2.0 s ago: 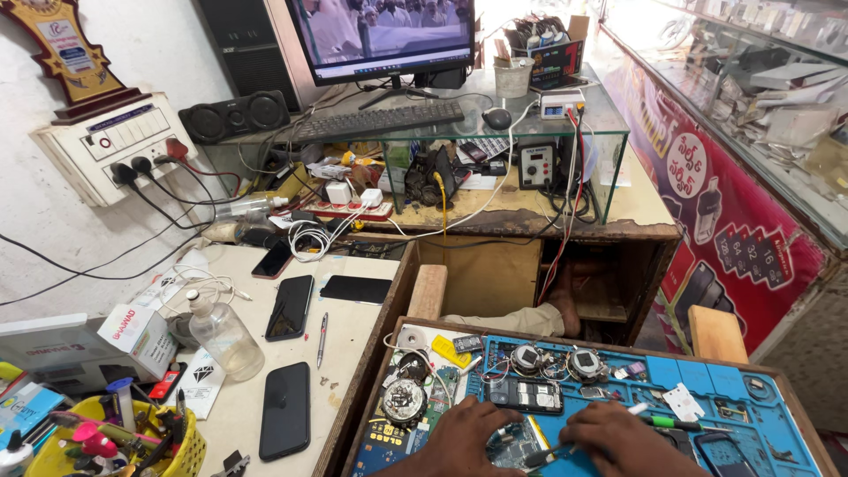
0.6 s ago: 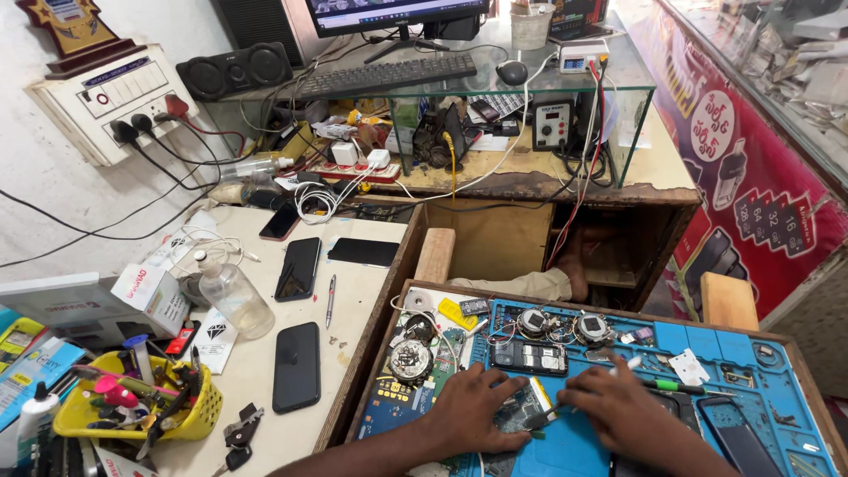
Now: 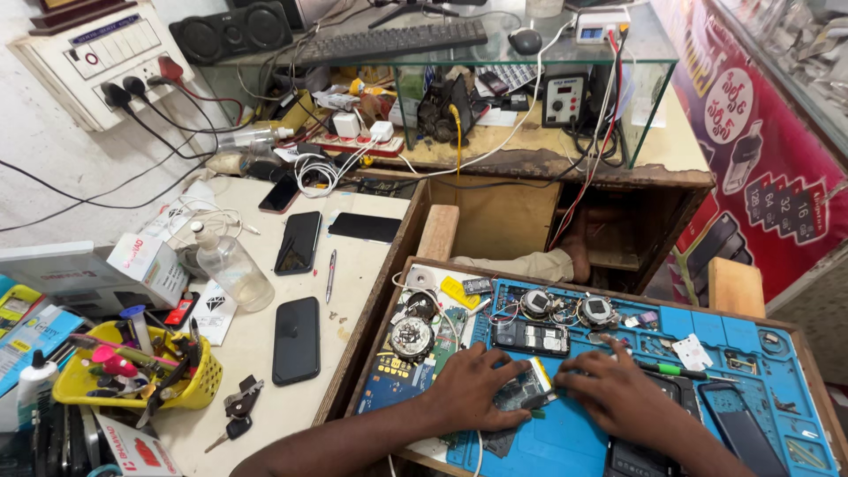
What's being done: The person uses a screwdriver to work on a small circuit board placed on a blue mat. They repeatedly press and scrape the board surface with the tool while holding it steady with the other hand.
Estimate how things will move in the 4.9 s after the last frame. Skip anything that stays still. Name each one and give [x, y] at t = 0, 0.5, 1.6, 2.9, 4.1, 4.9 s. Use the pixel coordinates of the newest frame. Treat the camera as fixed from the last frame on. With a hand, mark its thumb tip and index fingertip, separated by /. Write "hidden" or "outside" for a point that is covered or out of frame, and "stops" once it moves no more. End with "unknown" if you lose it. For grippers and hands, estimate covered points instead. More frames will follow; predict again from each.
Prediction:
dark toothbrush-like cleaning brush: [562, 383] [574, 377] [584, 372] [585, 364] [570, 377] [555, 387]
right hand: [581, 396]/[556, 379] [599, 382]/[578, 360] [627, 379]/[584, 357] [625, 372]/[588, 352] [613, 382]/[575, 361] [593, 399]/[551, 379]

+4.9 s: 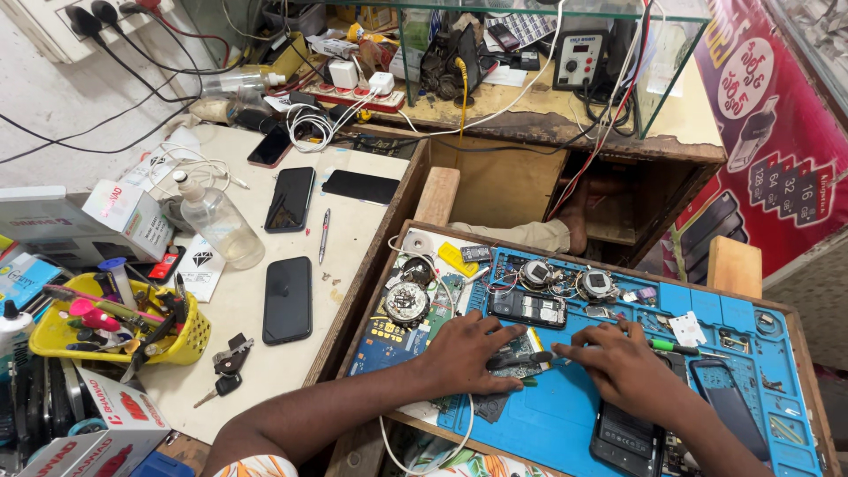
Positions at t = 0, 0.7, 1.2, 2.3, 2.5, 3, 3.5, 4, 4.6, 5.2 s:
dark toothbrush-like cleaning brush: [554, 354] [555, 349] [576, 353] [581, 346] [589, 334] [581, 331] [582, 328] [575, 332] [578, 341] [552, 342]
right hand: [591, 368]/[550, 346] [593, 365]/[555, 338] [619, 361]/[579, 340] [623, 355]/[587, 330] [631, 344]/[594, 318] [623, 345]/[585, 322] [626, 343]/[588, 311] [618, 349]/[581, 317] [622, 353]/[580, 327] [585, 364]/[548, 333]

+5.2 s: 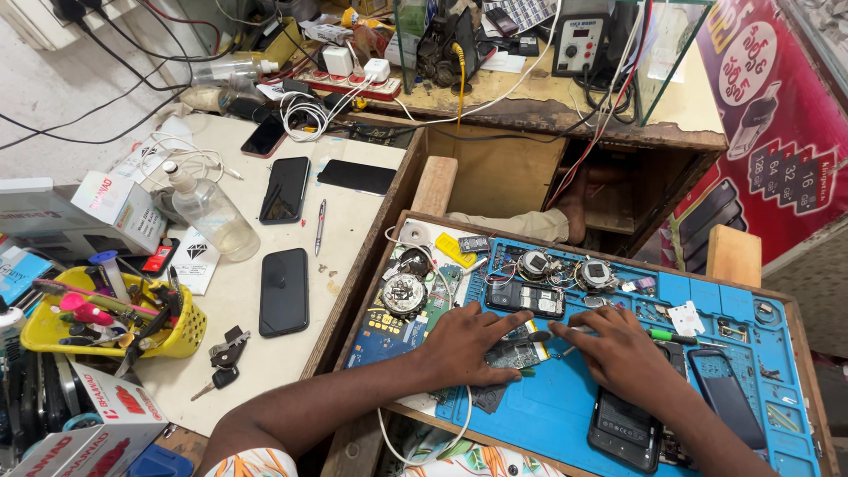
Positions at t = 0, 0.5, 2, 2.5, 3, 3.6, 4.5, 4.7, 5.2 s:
dark toothbrush-like cleaning brush: [551, 334] [540, 350] [580, 343] [591, 337] [590, 336] [583, 323] [577, 326] [576, 336] [570, 347]
right hand: [584, 356]/[547, 325] [572, 366]/[532, 341] [621, 352]/[588, 328] [628, 344]/[601, 325] [631, 341]/[603, 321] [627, 334]/[593, 309] [620, 337]/[581, 314] [617, 343]/[580, 324] [610, 351]/[575, 335]

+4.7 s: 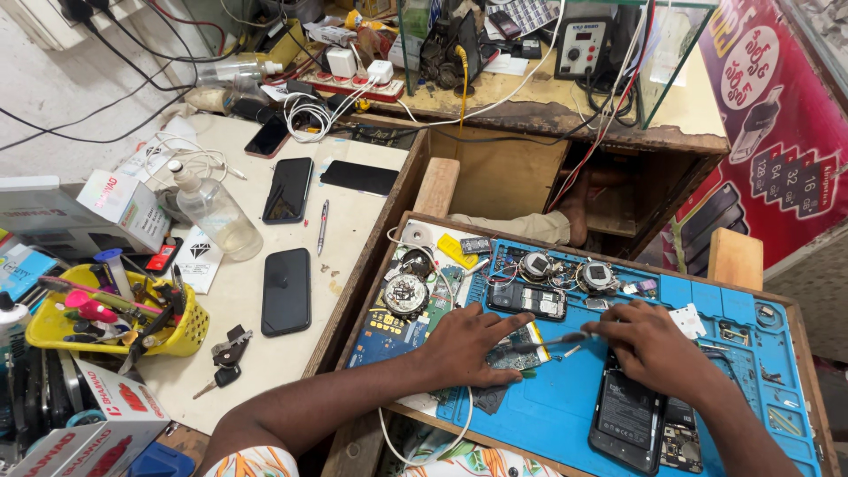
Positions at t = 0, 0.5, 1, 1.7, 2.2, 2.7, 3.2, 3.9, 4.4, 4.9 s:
dark toothbrush-like cleaning brush: [579, 337] [573, 348] [571, 349] [560, 345] [552, 351] [552, 354] [552, 355] [566, 347] stops
right hand: [619, 345]/[582, 325] [613, 352]/[578, 336] [611, 356]/[575, 338] [595, 357]/[558, 334] [587, 366]/[548, 340] [589, 366]/[550, 344] [585, 368]/[550, 347] [601, 358]/[570, 335] [609, 355]/[574, 332] [602, 355]/[567, 332]

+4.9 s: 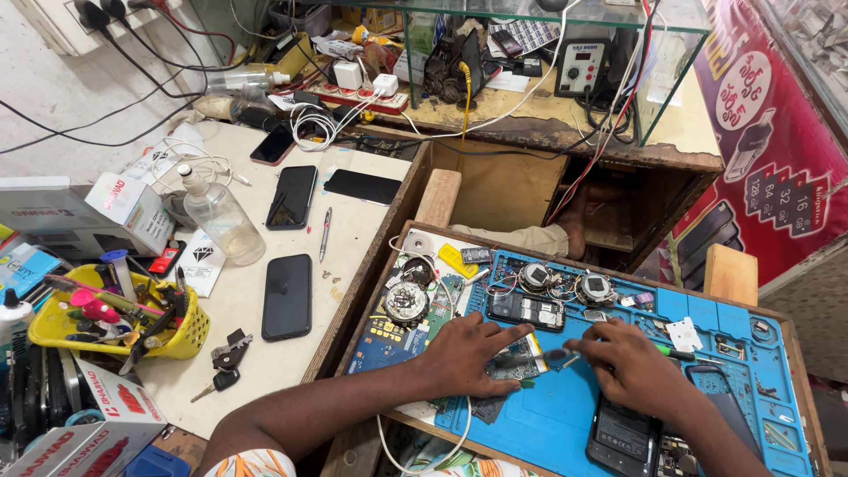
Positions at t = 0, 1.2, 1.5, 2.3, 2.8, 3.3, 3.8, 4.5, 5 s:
right hand: [600, 366]/[566, 342] [608, 366]/[584, 349] [614, 364]/[588, 344] [605, 368]/[579, 350] [603, 368]/[576, 351] stops

